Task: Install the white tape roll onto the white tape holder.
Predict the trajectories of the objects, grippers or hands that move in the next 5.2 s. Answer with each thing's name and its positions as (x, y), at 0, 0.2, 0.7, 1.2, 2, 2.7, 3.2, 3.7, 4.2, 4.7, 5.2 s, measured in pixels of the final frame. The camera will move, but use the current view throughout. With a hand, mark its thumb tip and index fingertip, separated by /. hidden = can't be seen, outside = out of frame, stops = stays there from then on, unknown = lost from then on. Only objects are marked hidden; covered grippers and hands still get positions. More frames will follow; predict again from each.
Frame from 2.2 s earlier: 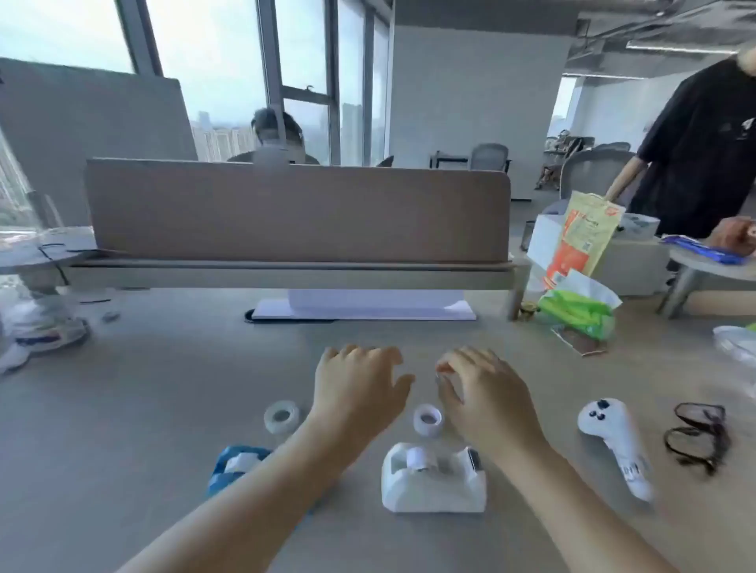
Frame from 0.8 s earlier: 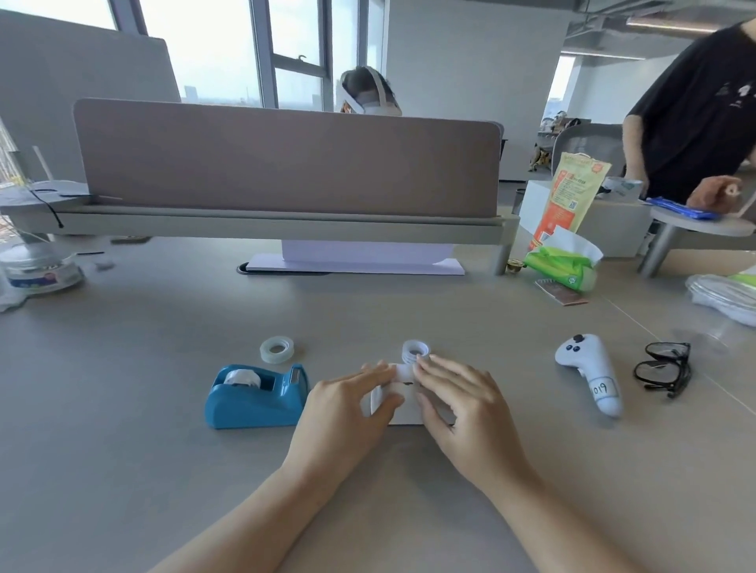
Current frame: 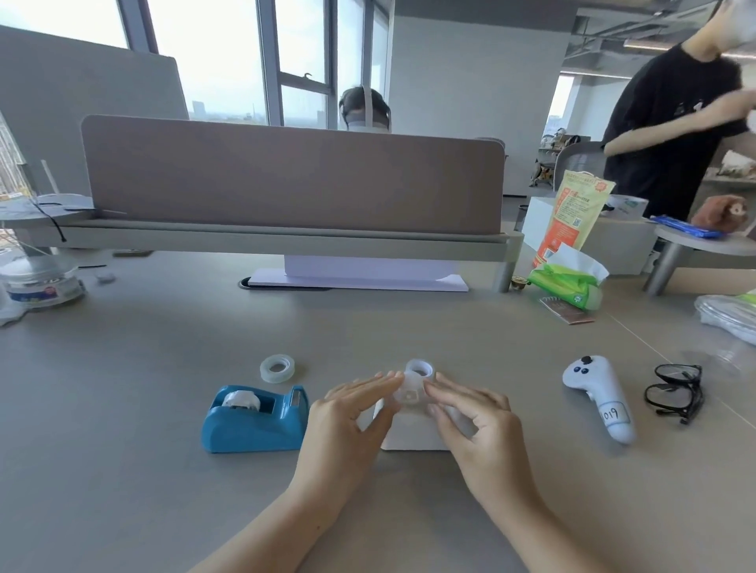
pale lilac-white tape roll: (410, 389) (414, 387) (417, 394) (415, 393) (429, 467) (440, 489) stops
white tape roll with printed core: (419, 369) (419, 369) (419, 369) (419, 369) (419, 369) (419, 369) (420, 372) (436, 345) (418, 392) (424, 398) (419, 387)
cream plastic spindle: (410, 392) (416, 390) (431, 400) (437, 401) (464, 380) (474, 380) (473, 382) (468, 388) (437, 395) (441, 401) (431, 393)
left hand: (397, 405)/(408, 378) (405, 400)/(410, 381) (416, 408)/(415, 387) (420, 404)/(419, 390) (430, 476)/(439, 462) (434, 372)/(438, 350) (421, 386)/(426, 358) (444, 370)/(447, 332) (429, 412)/(419, 366) (437, 420)/(428, 371) (432, 402)/(425, 383)
right hand: (430, 410)/(421, 387) (428, 409)/(424, 384) (425, 415)/(428, 382) (431, 411)/(432, 384) (464, 389)/(469, 376) (472, 387)/(469, 370) (466, 391)/(466, 377) (466, 398)/(468, 384) (439, 410)/(444, 386) (432, 410)/(435, 386) (422, 417)/(426, 380)

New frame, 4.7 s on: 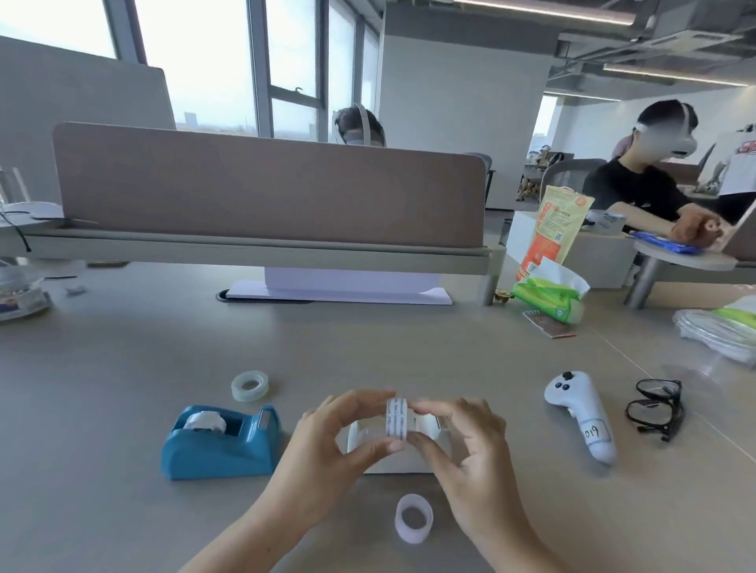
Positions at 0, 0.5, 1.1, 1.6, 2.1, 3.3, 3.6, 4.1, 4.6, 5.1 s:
white tape roll with printed core: (397, 419) (392, 408) (395, 398) (385, 376) (388, 402) (383, 417) (386, 417) stops
cream plastic spindle: (415, 422) (405, 413) (393, 403) (383, 382) (388, 407) hidden hidden hidden hidden hidden
left hand: (409, 443)/(401, 390) (404, 424)/(399, 403) (379, 402)/(388, 388) (376, 397)/(377, 370) (376, 414)/(375, 399) (382, 441)/(378, 417) (381, 437)/(393, 405) (383, 439)/(384, 409) (384, 441)/(385, 409) (391, 445)/(388, 411)
right hand: (405, 432)/(409, 406) (394, 440)/(399, 399) (385, 405)/(388, 400) (387, 376)/(385, 371) (393, 412)/(387, 391) (397, 424)/(392, 413) (395, 424)/(394, 410) (392, 417)/(399, 410) (396, 412)/(403, 419) (401, 404)/(402, 396)

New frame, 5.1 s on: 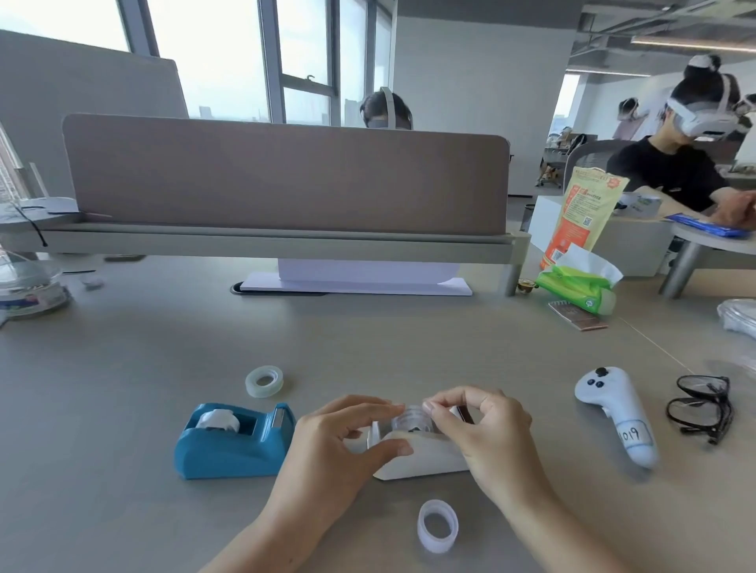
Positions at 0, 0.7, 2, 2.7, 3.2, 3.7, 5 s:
white tape dispenser: (423, 455) (424, 455) (420, 457) (424, 454) (425, 455) (423, 456) (441, 452)
right hand: (422, 403)/(424, 395) (424, 410)/(423, 408) (430, 405)/(428, 412) (437, 399)/(436, 403) (418, 407)/(419, 407) (424, 408)/(436, 414) (488, 402)/(487, 415)

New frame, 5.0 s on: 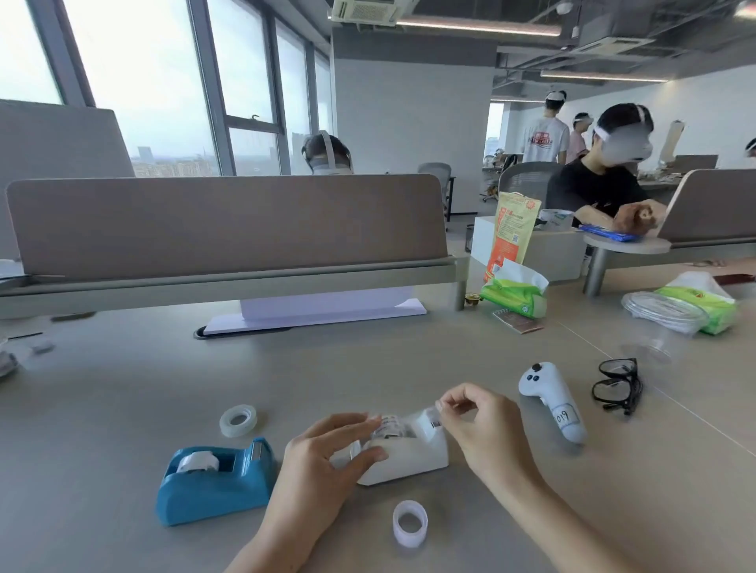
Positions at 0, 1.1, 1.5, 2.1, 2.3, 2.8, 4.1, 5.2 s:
right hand: (442, 407)/(442, 418) (422, 413)/(433, 413) (424, 421)/(431, 414) (444, 418)/(449, 413) (452, 412)/(455, 409) (451, 411)/(450, 407) (459, 415)/(430, 413) (455, 425)/(431, 415)

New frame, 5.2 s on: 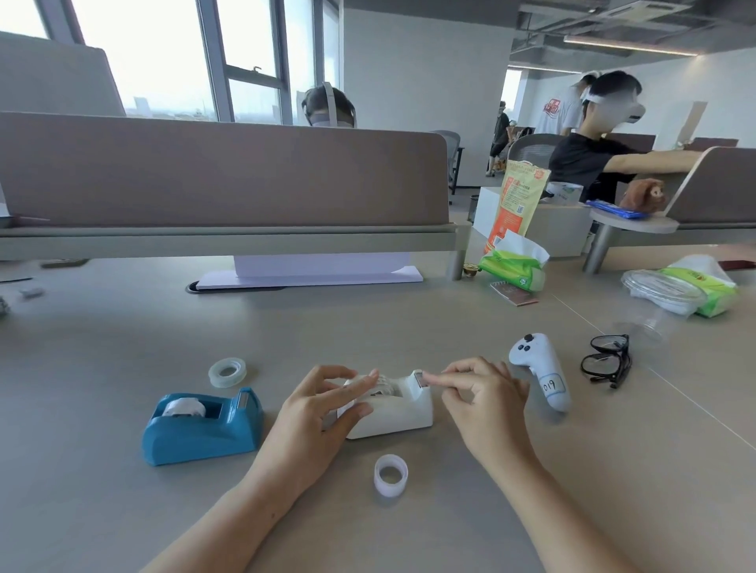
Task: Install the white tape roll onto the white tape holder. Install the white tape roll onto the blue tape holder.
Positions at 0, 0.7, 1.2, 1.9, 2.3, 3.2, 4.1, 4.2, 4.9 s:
blue tape dispenser: (202, 432) (202, 432) (202, 432) (193, 437) (193, 436) (184, 434) stops
thin white tape roll: (184, 408) (184, 408) (184, 408) (185, 408) (184, 403) (178, 398) (184, 416) (182, 415) (195, 450)
white plastic spindle: hidden hidden hidden hidden hidden (170, 402) (175, 418) (172, 417) (204, 475)
left hand: (368, 409)/(379, 377) (350, 394)/(346, 352) (175, 420)/(180, 390) (170, 426)/(166, 412) (171, 425)/(165, 399) (166, 414)/(160, 388) (168, 417)/(168, 396) (163, 418)/(166, 394) (177, 452)/(178, 446)
right hand: (442, 387)/(419, 376) (419, 389)/(401, 360) (228, 409)/(224, 385) (212, 442)/(200, 416) (217, 436)/(192, 402) (186, 412)/(187, 390) (195, 425)/(179, 403) (192, 424)/(180, 404) (239, 409)/(222, 408)

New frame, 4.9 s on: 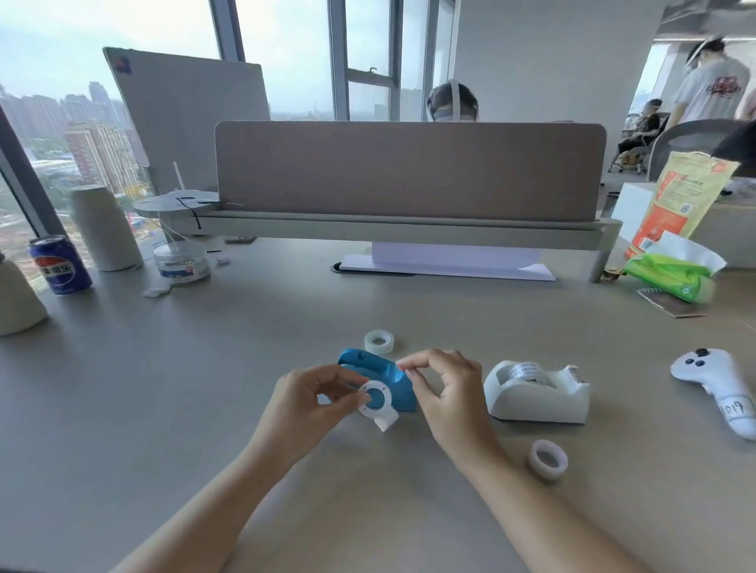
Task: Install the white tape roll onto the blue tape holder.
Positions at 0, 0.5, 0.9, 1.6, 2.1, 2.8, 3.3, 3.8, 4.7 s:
thin white tape roll: (374, 398) (342, 435) (358, 443) stops
white plastic spindle: (386, 419) (374, 419) (381, 417) (416, 354) (444, 350) (437, 346) (409, 354) stops
translucent whitish tape roll: (379, 341) (379, 341) (379, 341) (379, 341) (384, 338) (377, 333) (386, 354) stops
left hand: (365, 396)/(367, 392) (338, 415)/(332, 426) (331, 399)/(324, 423) (353, 345)/(359, 341) (397, 362)/(384, 323) (388, 355)/(386, 314) (394, 386)/(392, 336) (399, 381)/(394, 329) (403, 384)/(395, 340)
right hand: (408, 371)/(398, 368) (376, 435)/(364, 405) (378, 425)/(370, 407) (409, 357)/(414, 346) (441, 354)/(437, 339) (425, 353)/(437, 343) (412, 361)/(415, 353) (404, 360)/(409, 351) (407, 364)/(411, 349)

